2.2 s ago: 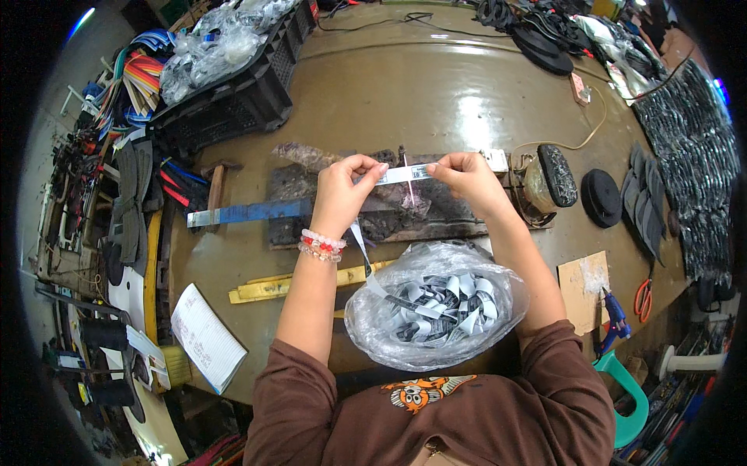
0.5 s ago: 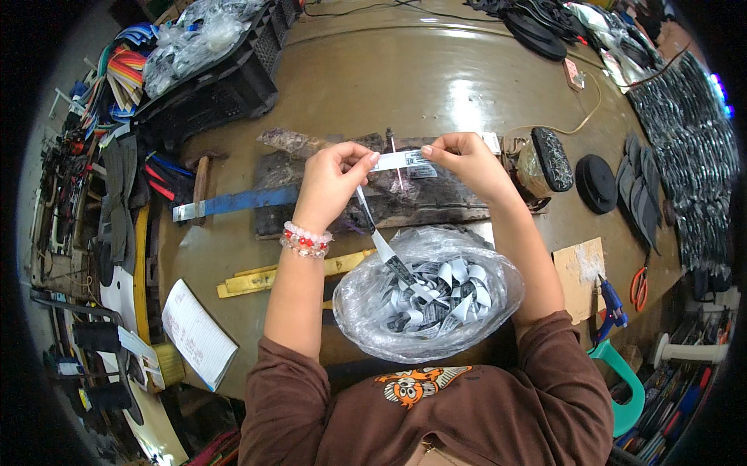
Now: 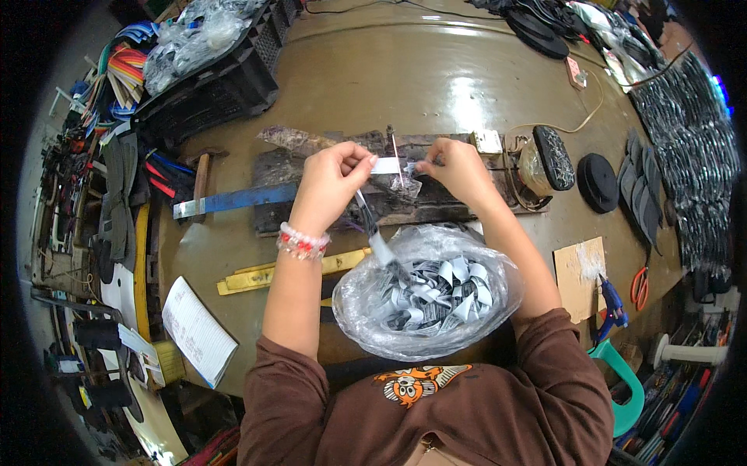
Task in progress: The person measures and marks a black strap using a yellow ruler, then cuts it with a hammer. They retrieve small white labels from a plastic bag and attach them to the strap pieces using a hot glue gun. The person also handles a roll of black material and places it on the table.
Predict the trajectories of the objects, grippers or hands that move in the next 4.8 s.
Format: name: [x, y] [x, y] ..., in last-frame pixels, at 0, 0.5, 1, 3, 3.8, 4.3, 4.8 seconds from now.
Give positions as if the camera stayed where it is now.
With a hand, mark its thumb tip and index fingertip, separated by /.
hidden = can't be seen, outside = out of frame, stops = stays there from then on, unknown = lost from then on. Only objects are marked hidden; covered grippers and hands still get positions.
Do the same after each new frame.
clear plastic bag of labels: [427, 292] [427, 292] [427, 292] [491, 415] [261, 314] [81, 84] [81, 84]
wooden board with hot cutter: [394, 189] [394, 189] [394, 189] [394, 189] [394, 189] [394, 189] [398, 144]
small printed label: [412, 168] [423, 130] stops
left hand: [377, 162]/[374, 166] [308, 278]/[358, 249] [227, 399]/[214, 398] [463, 294]/[486, 296] [193, 218]/[198, 207] [144, 110]/[135, 100] [289, 172]/[250, 174]
right hand: [418, 166]/[435, 159] [365, 328]/[359, 325] [496, 242]/[497, 218] [498, 335]/[512, 326] [435, 377]/[423, 299] [530, 213]/[530, 200] [523, 156]/[530, 152]

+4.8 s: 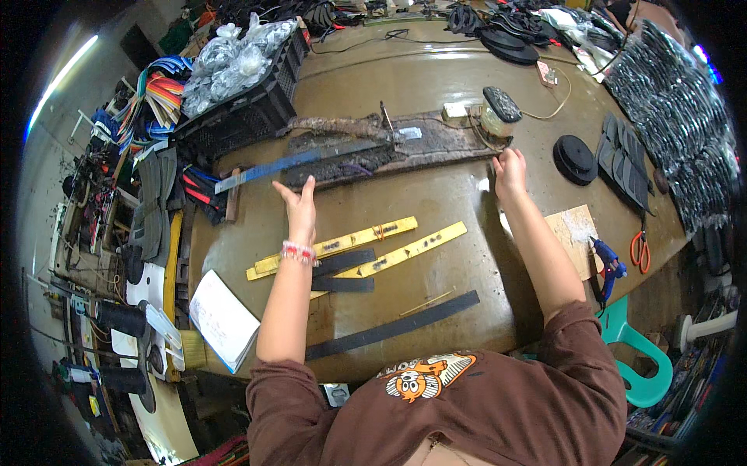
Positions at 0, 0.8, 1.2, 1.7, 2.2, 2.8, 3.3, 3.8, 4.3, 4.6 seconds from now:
wooden board with hot cutter: [394, 149] [394, 134] stops
wooden-handled hammer: [232, 196] [224, 218] [495, 194] [536, 205] stops
yellow ruler with rubber band: [333, 246] [333, 246] [333, 246] [333, 246] [333, 246] [324, 213] [318, 207] stops
long yellow ruler: [388, 260] [388, 260] [388, 260] [372, 258] [370, 270] [319, 205] [309, 194] stops
short yellow ruler: hidden [282, 254] [282, 254] [282, 254] [282, 254] [296, 233] [275, 237] stops
short black strap: [343, 261] [343, 261] [308, 269] [367, 268] [380, 314] [380, 314] [389, 294] [347, 253] stops
short black strap: [342, 284] [342, 284] [308, 280] [341, 298] [377, 316] [377, 316] [389, 315] [360, 286] stops
long black strap: [394, 327] [394, 327] [394, 327] [394, 327] [394, 327] [394, 327] [394, 327] [413, 309] [405, 271] [391, 266]
long black strap: hidden hidden hidden hidden hidden hidden hidden [419, 311] [411, 273] [414, 265]
thin wooden sticks: [427, 302] [427, 302] [427, 302] [427, 302] [427, 302] [427, 302] [433, 294] [443, 116] hidden hidden
left hand: [309, 177]/[276, 184] [228, 232]/[234, 244] [375, 287]/[373, 255] [348, 289]/[350, 273] [353, 275]/[347, 261] [295, 230]/[293, 219] [371, 309]/[382, 299] [388, 326]/[392, 312] [390, 283]/[394, 268] [387, 276]/[378, 269]
right hand: [503, 149]/[511, 147] [407, 134]/[409, 118] [490, 213]/[494, 184] [430, 242]/[429, 232] [431, 250]/[423, 239] [387, 216]/[379, 206] [449, 291]/[449, 287] [452, 126]/[456, 126] [457, 274]/[455, 258] [473, 255]/[476, 248]

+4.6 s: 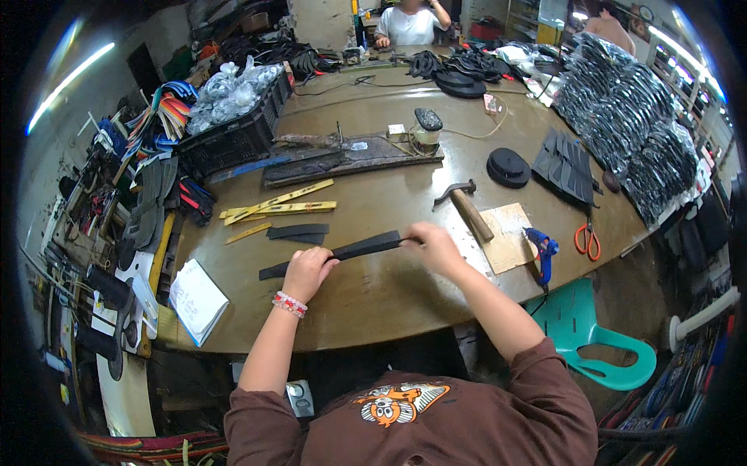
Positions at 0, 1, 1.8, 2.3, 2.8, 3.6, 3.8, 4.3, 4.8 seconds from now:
wooden-handled hammer: [469, 211] [469, 211] [469, 211] [480, 210] [437, 300] [452, 218] stops
long black strap: [336, 253] [330, 255] [330, 255] [330, 255] [330, 255] [344, 274] [342, 271] [331, 275] [330, 274]
long black strap: [356, 253] [350, 306] [350, 305] [352, 305] [351, 305] [360, 297] stops
left hand: [335, 264]/[327, 258] [387, 333]/[381, 308] [382, 323]/[392, 300] [386, 320]/[395, 298] [388, 319]/[395, 297] [367, 300]/[361, 277] [368, 297]/[362, 274] stops
right hand: [406, 245]/[410, 240] [416, 290]/[417, 288] [402, 294]/[407, 290] [474, 216]/[477, 198] [442, 303]/[444, 284] [415, 264]/[415, 248] [401, 254]/[391, 238] [376, 265]/[373, 260] [376, 266]/[373, 261]

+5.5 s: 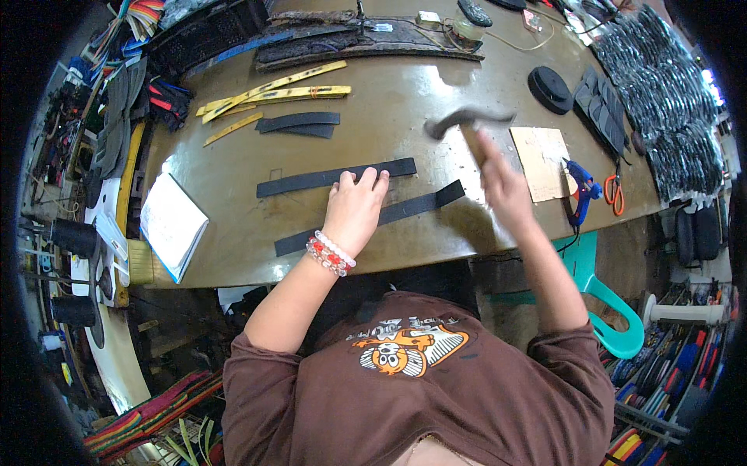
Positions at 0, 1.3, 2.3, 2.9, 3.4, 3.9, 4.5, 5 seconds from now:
wooden-handled hammer: [476, 142] [478, 121] stops
long black strap: [338, 176] [350, 172] [351, 185] stops
small printed label: [383, 27] [383, 27] [383, 27] [409, 8] [451, 219] [447, 224] [429, 204] [416, 186]
blue hot glue gun: [584, 185] [584, 185] [584, 185] [584, 185] [584, 185] [584, 185] [578, 188] [559, 151]
left hand: [373, 196]/[382, 174] [293, 187]/[289, 181] [330, 201]/[328, 194] [357, 178]/[354, 164] [418, 198]/[417, 193] [436, 218]/[436, 209] [413, 209]/[424, 200] [401, 193]/[414, 167]
right hand: [480, 167]/[474, 134] [432, 153]/[436, 146] [397, 39]/[403, 36] [410, 23]/[413, 21] [546, 200]/[559, 202] [448, 222]/[453, 217] [572, 205]/[589, 209] [551, 181]/[554, 174]

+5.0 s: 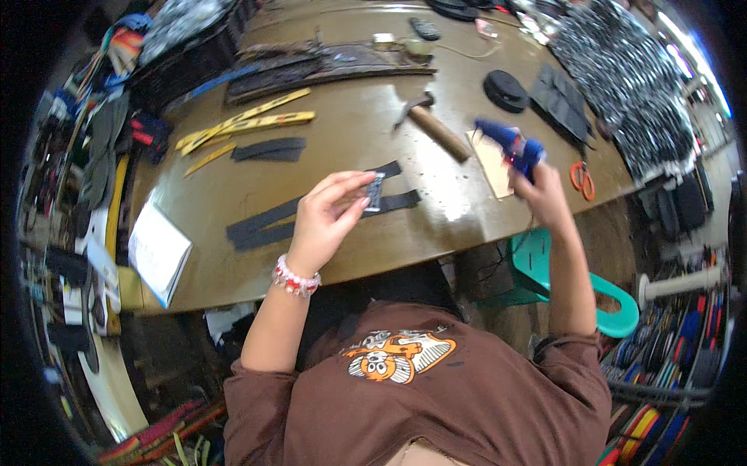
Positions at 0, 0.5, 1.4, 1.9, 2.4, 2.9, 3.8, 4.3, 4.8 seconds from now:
long black strap: [298, 206] [298, 206] [298, 206] [298, 206] [298, 206] [306, 206] [312, 203] [315, 204] [308, 200]
small printed label: [373, 192] [353, 192] [375, 213] [390, 247] [361, 198] [354, 182] [344, 182] [355, 180] [355, 180]
small printed label: [343, 57] [343, 57] [343, 57] [343, 57] [343, 57] [343, 57] [343, 57] [354, 61] [383, 171]
blue hot glue gun: [514, 144] [425, 221] [540, 175] stops
left hand: [363, 202]/[373, 177] [347, 203]/[358, 174] [363, 229]/[370, 199] [378, 259]/[388, 228] [337, 207]/[343, 192] [333, 210]/[340, 194] [338, 215]/[346, 192] [336, 216]/[343, 187] [368, 178]/[371, 167]
right hand: [510, 175]/[514, 168] [420, 241]/[445, 225] [535, 178]/[546, 179] [404, 235]/[403, 221] [372, 185]/[375, 183] [374, 176]/[381, 174] [355, 226]/[358, 181] [360, 64]/[356, 60] [387, 200]/[386, 189]

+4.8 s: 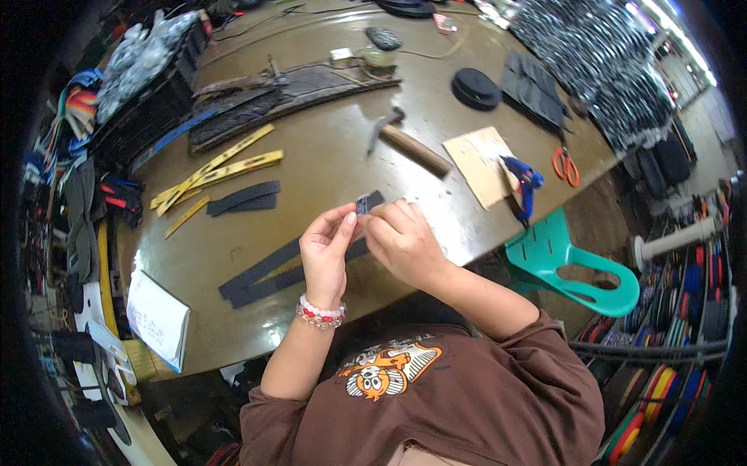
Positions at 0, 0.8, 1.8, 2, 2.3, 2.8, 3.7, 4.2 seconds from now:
small printed label: [363, 207] [384, 226] [372, 243] [371, 254] [377, 268] [355, 256] stops
blue hot glue gun: [523, 178] [523, 178] [408, 198] [399, 205] [390, 211] [428, 207] [413, 257] [513, 172]
left hand: [350, 218]/[350, 204] [384, 239]/[373, 226] [354, 248]/[343, 233] [356, 258]/[352, 251] [367, 278]/[363, 270] [345, 264]/[355, 251] [336, 275]/[344, 242] [344, 271]/[346, 241]
right hand: [373, 235]/[369, 226] [412, 245]/[397, 218] [387, 243]/[395, 221] [385, 247]/[394, 218] [387, 256]/[391, 220] [424, 234]/[420, 216] [411, 271]/[428, 252] [502, 176]/[516, 175]

